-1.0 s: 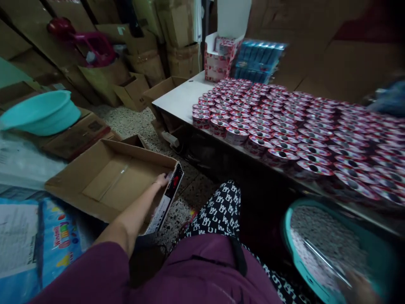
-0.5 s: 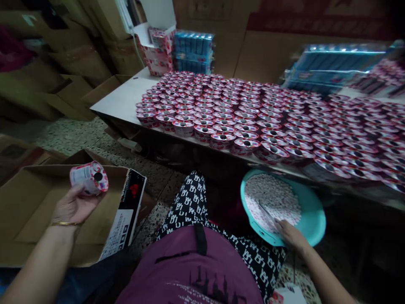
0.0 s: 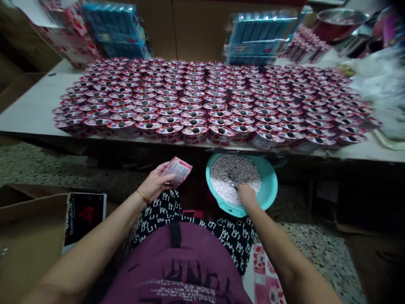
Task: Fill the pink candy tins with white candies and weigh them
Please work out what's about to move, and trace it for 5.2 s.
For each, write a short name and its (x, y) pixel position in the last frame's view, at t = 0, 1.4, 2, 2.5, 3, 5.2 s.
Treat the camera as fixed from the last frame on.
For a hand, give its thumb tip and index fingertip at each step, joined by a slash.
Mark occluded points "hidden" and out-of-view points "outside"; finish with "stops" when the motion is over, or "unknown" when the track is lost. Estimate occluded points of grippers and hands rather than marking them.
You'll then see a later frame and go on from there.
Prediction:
pink candy tin: (178, 171) (227, 166) hidden hidden (221, 165) (221, 164)
metal scoop: (233, 182) (250, 172) (257, 179) (246, 175) hidden (231, 180)
left hand: (175, 175)/(174, 162) (223, 171)/(227, 162) unknown
right hand: (242, 187)/(239, 189) (265, 185)/(257, 185) (272, 192)/(265, 192) (262, 177)/(258, 179) unknown

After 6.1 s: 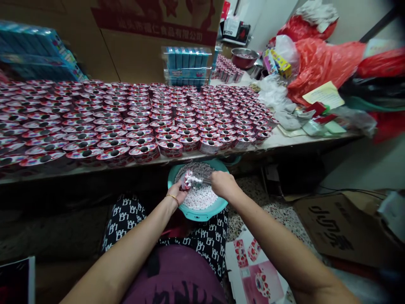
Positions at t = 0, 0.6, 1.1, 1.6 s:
metal scoop: (201, 178) hidden hidden (212, 193)
right hand: (216, 183)/(212, 183) (194, 182)/(193, 173) (196, 180)/(194, 176) (186, 183)/(190, 173)

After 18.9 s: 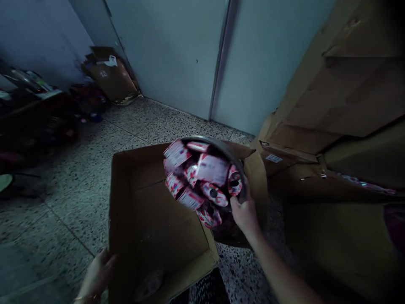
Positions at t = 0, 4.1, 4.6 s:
shallow open cardboard box: (161, 224) outside hidden
heap of pink candy tins: (201, 182) outside hidden

